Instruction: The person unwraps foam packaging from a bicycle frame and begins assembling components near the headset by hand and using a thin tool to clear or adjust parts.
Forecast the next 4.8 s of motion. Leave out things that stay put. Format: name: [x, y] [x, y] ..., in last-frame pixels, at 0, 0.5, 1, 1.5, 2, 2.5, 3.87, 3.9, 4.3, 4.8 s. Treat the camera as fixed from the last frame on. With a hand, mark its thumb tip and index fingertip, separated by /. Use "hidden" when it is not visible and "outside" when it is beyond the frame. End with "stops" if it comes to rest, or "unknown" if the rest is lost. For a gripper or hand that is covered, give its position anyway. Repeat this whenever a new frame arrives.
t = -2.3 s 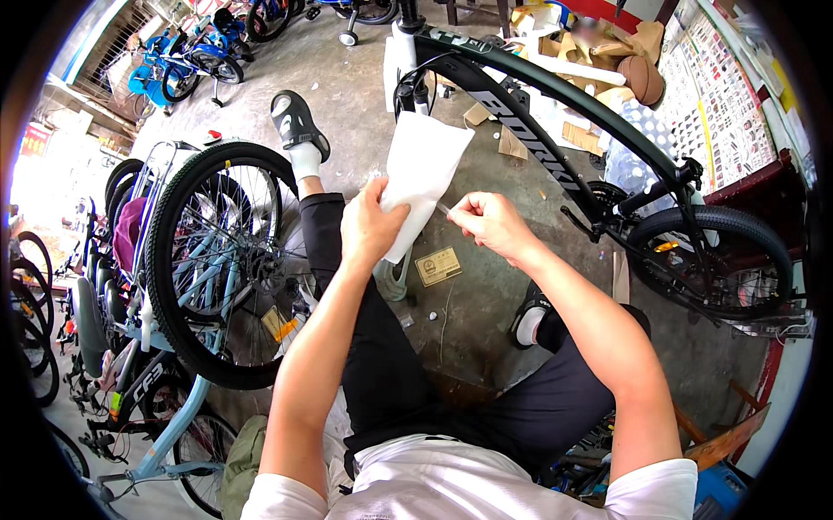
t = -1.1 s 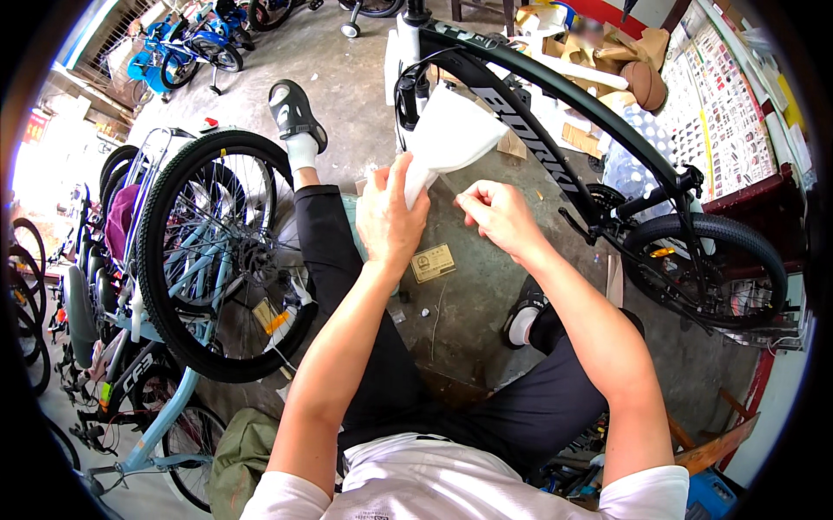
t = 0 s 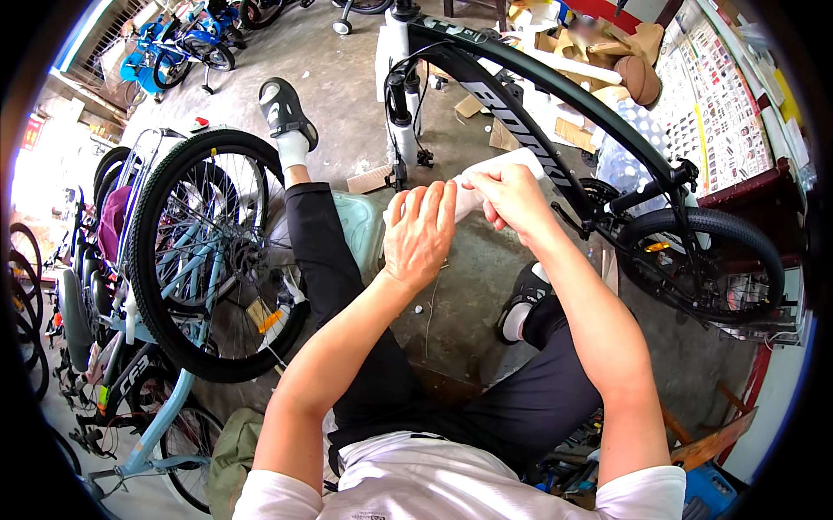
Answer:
white foam wrapping sheet: [476, 186] [469, 229] [463, 195] [420, 197] [431, 194] [519, 211] hidden hidden hidden hidden
left hand: [445, 222]/[448, 180] [453, 251]/[484, 235] [429, 249]/[409, 208] [412, 217]/[417, 200] [427, 217]/[422, 204] [388, 307]/[390, 294] [470, 371]/[451, 369] [470, 370]/[451, 368] [459, 377]/[455, 358] [451, 357]/[445, 352]
right hand: [472, 177]/[465, 190] [472, 198]/[491, 203] [452, 195]/[446, 217] [454, 193]/[457, 198] [430, 205]/[432, 197] [534, 222]/[526, 209] [532, 144]/[536, 148] [539, 142]/[542, 147] [446, 236]/[455, 230] [471, 200]/[483, 196]

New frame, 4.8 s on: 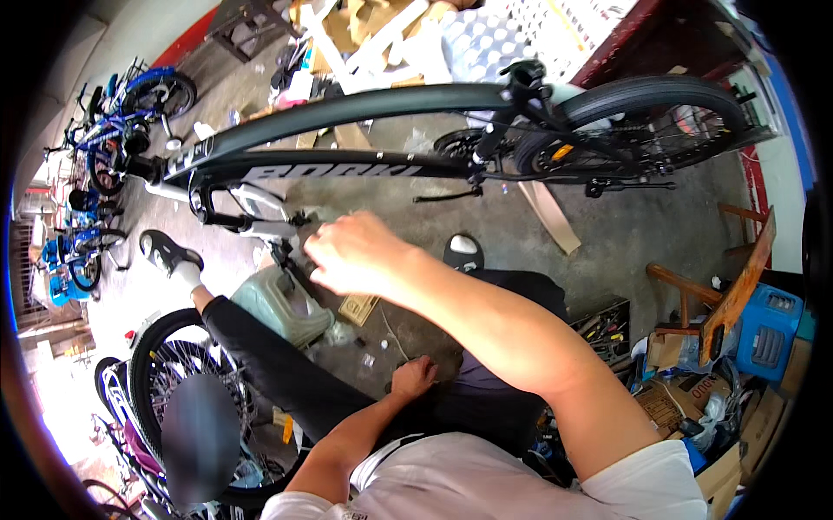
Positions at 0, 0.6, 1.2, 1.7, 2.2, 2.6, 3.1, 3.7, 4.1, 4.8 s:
black bicycle frame with rear wheel: [397, 156] [370, 154] [418, 142] [432, 160] [428, 155] [425, 153] [453, 162] [538, 203] [557, 213] [490, 240]
left hand: [435, 368]/[429, 365] [246, 159]/[229, 115] [252, 152]/[256, 109] [226, 157]/[208, 134] [223, 153]/[205, 135] [220, 159]/[200, 141] [202, 184]/[179, 173] [303, 199]/[271, 179] [392, 213]/[376, 182] [438, 241]/[424, 191]
right hand: [325, 278]/[334, 264] [378, 188]/[388, 180] [541, 98]/[520, 86] [515, 96]/[477, 96] [464, 139]/[490, 116] [461, 111]/[464, 114] [467, 119]/[475, 121] [588, 147]/[592, 142] [630, 173]/[632, 169] [454, 135]/[438, 125]

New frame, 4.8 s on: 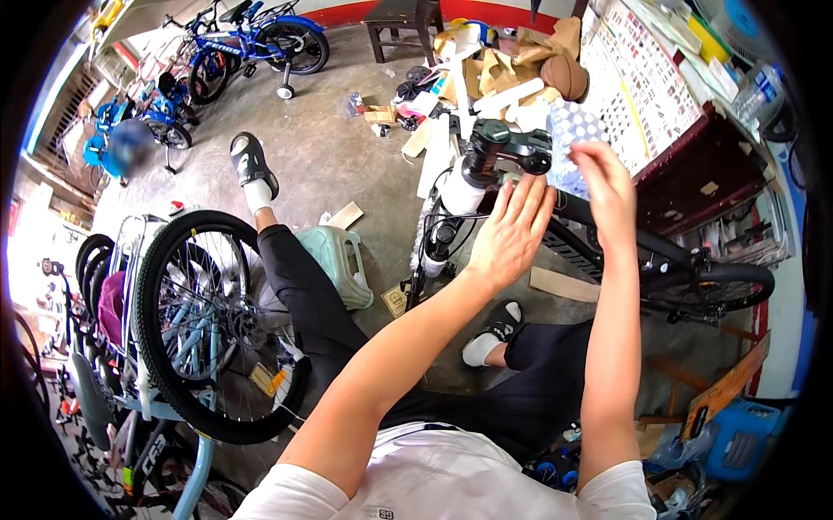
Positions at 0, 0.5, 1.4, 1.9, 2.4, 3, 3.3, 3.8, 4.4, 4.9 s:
black bicycle frame with rear wheel: [573, 240] [555, 231] [548, 238] [546, 234] [539, 224] [539, 224] [539, 224] [539, 224] [550, 220] [577, 239]
left hand: [538, 230]/[547, 189] [456, 206]/[438, 181] [458, 213]/[451, 211] [432, 193]/[426, 193] [453, 145]/[448, 143] [457, 129]/[451, 130] [433, 161]/[432, 164] [443, 157]/[445, 159] [492, 168]/[491, 168] [463, 202]/[477, 183]
right hand: [582, 157]/[574, 149] [519, 161]/[526, 157] [536, 158]/[538, 165] [531, 153]/[538, 165] [470, 145]/[473, 161] [488, 151]/[479, 144] [487, 174]/[476, 156] [505, 164]/[489, 157] [503, 151]/[497, 146] [512, 261]/[514, 252]

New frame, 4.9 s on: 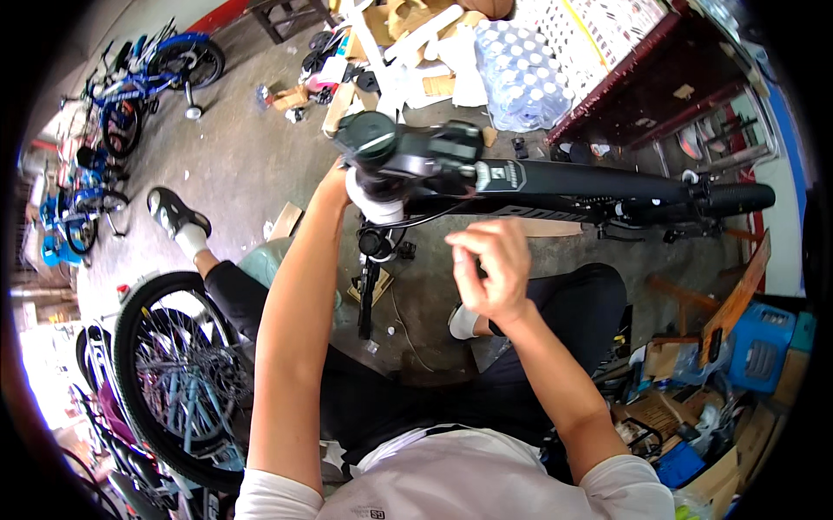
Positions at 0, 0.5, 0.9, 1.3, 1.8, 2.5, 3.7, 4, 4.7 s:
black bicycle frame with rear wheel: [540, 192] [552, 199] [540, 192] [559, 199] [561, 207] [546, 208] [537, 204] [536, 202] [527, 206]
thin metal blade tool: hidden hidden hidden hidden [451, 246] [456, 269] hidden hidden hidden
left hand: [395, 177]/[404, 150] [408, 153]/[409, 146] [398, 160]/[409, 155] [397, 172]/[414, 150] [346, 200]/[334, 187] [373, 219]/[366, 206] [399, 246]/[382, 244] [406, 251]/[397, 249] [415, 242]/[409, 243]
right hand: [460, 249]/[457, 240] [418, 167]/[418, 143] [425, 188]/[431, 167] [446, 221]/[445, 213] [466, 260]/[471, 255] [471, 285]/[470, 284] [488, 273]/[481, 267] [439, 224]/[446, 212] [438, 215]/[415, 206]

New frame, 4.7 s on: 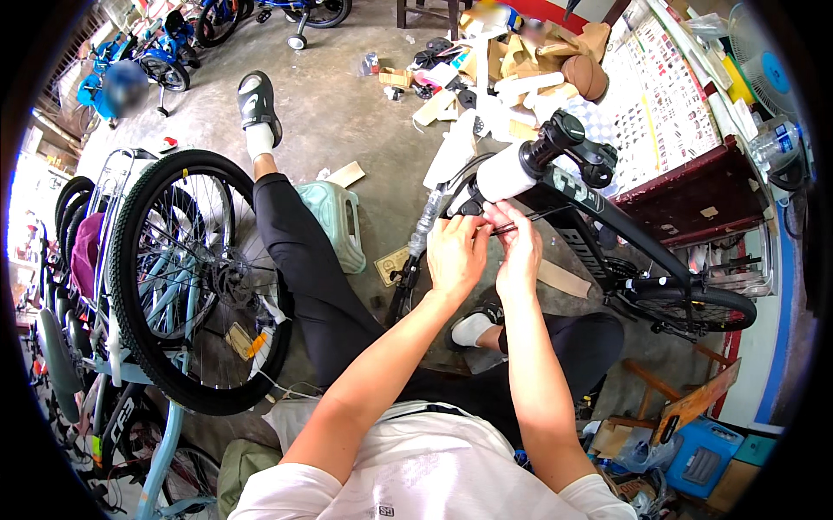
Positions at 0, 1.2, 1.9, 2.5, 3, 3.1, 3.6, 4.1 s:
left hand: [489, 227]/[481, 227] [486, 220]/[478, 218] [495, 224]/[497, 222] [478, 237]/[474, 235] [456, 245]/[459, 255] [451, 242]/[456, 250] [441, 265]/[445, 272] [463, 266]/[465, 268]
right hand: [517, 212]/[497, 201] [513, 213]/[492, 200] [515, 211]/[491, 198] [508, 212]/[490, 205] [492, 269]/[487, 259] [490, 267]/[490, 254] [490, 248]/[501, 226] [484, 291]/[480, 284]

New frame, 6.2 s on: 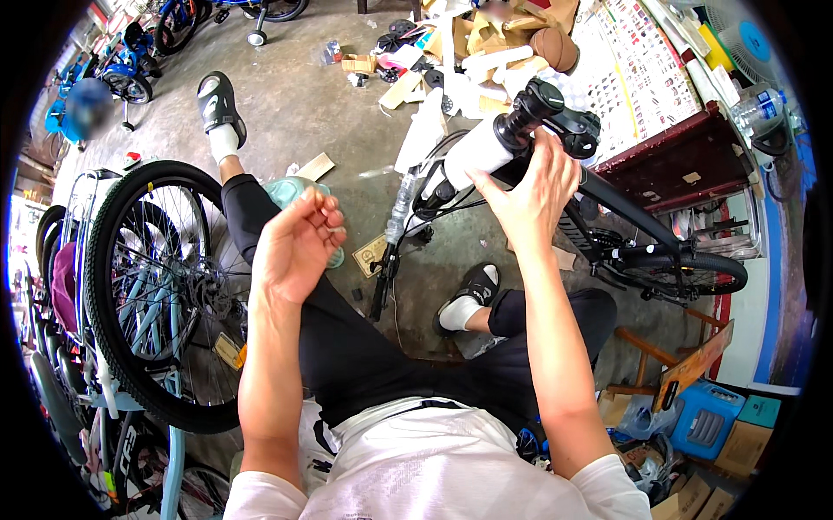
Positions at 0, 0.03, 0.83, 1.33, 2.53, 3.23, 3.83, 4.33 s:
black bicycle frame with rear wheel: [579, 208] [579, 207] [576, 201] [575, 202] [587, 213] [577, 238] [569, 248] [561, 220]
thin metal blade tool: hidden hidden hidden hidden hidden [415, 264] [424, 282] [428, 273]
left hand: [305, 194]/[316, 202] [302, 188]/[313, 196] [331, 71]/[339, 72] [351, 63]/[359, 65] [385, 227]/[388, 235] [399, 264]/[401, 274] [409, 270]/[411, 280] [408, 267]/[413, 278]
right hand: [472, 170]/[539, 126] [472, 169]/[539, 126] [482, 170]/[543, 138] [478, 174]/[543, 141] [514, 181]/[546, 146] [546, 236]/[562, 212] [544, 259]/[552, 218] [516, 174]/[506, 168]

